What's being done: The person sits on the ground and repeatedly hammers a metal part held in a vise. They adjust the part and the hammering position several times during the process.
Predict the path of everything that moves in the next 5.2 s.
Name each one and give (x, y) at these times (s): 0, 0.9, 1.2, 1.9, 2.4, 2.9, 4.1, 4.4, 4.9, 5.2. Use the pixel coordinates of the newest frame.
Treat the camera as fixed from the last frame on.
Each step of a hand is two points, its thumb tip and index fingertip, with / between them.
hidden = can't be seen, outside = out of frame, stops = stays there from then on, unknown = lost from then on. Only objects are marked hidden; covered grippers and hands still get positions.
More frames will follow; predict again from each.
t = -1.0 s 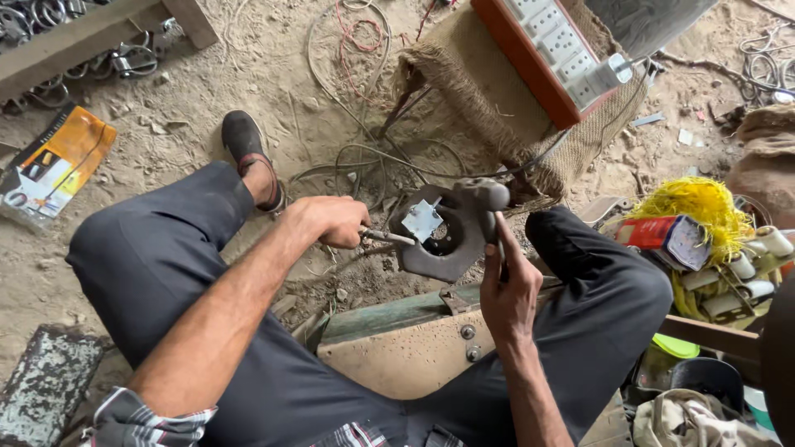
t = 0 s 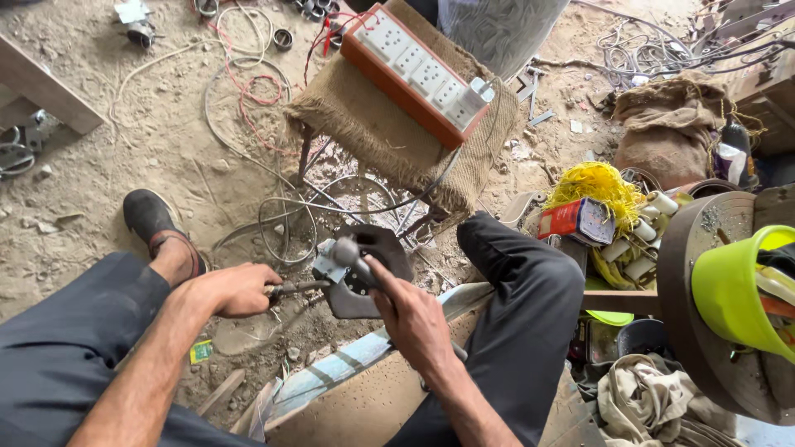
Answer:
ball-peen hammer: (361, 267) (358, 284) (357, 283) (351, 275) (373, 265) (353, 267) (354, 298) (360, 288) stops
thin metal rod tool: (296, 287) (303, 295) (303, 295) (301, 292) (314, 286) (317, 291) (294, 298) (301, 291) stops
left hand: (262, 301)/(275, 294) (268, 311)/(279, 307) (270, 310)/(282, 305) (264, 307)/(277, 303) (277, 302)/(289, 299) (284, 307)/(297, 301) (267, 310)/(275, 310) (268, 299)/(287, 288) (264, 301)/(279, 297) (264, 300)/(281, 292)
right hand: (376, 292)/(373, 254) (372, 302)/(365, 266) (373, 302)/(364, 269) (371, 304)/(357, 265) (391, 294)/(382, 259) (374, 296)/(362, 264) (358, 309)/(375, 305) (361, 300)/(380, 305) stops

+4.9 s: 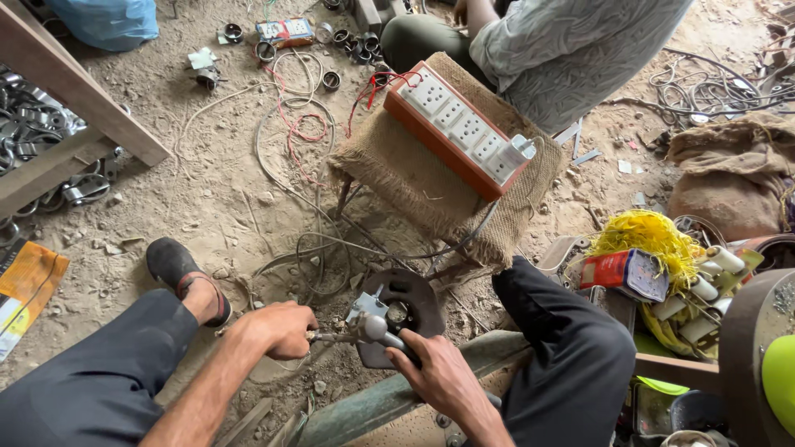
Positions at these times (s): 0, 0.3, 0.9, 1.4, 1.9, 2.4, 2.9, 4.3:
thin metal rod tool: (327, 337) (328, 336) (324, 332) (343, 333) (337, 336) (332, 340) (330, 340) (325, 332)

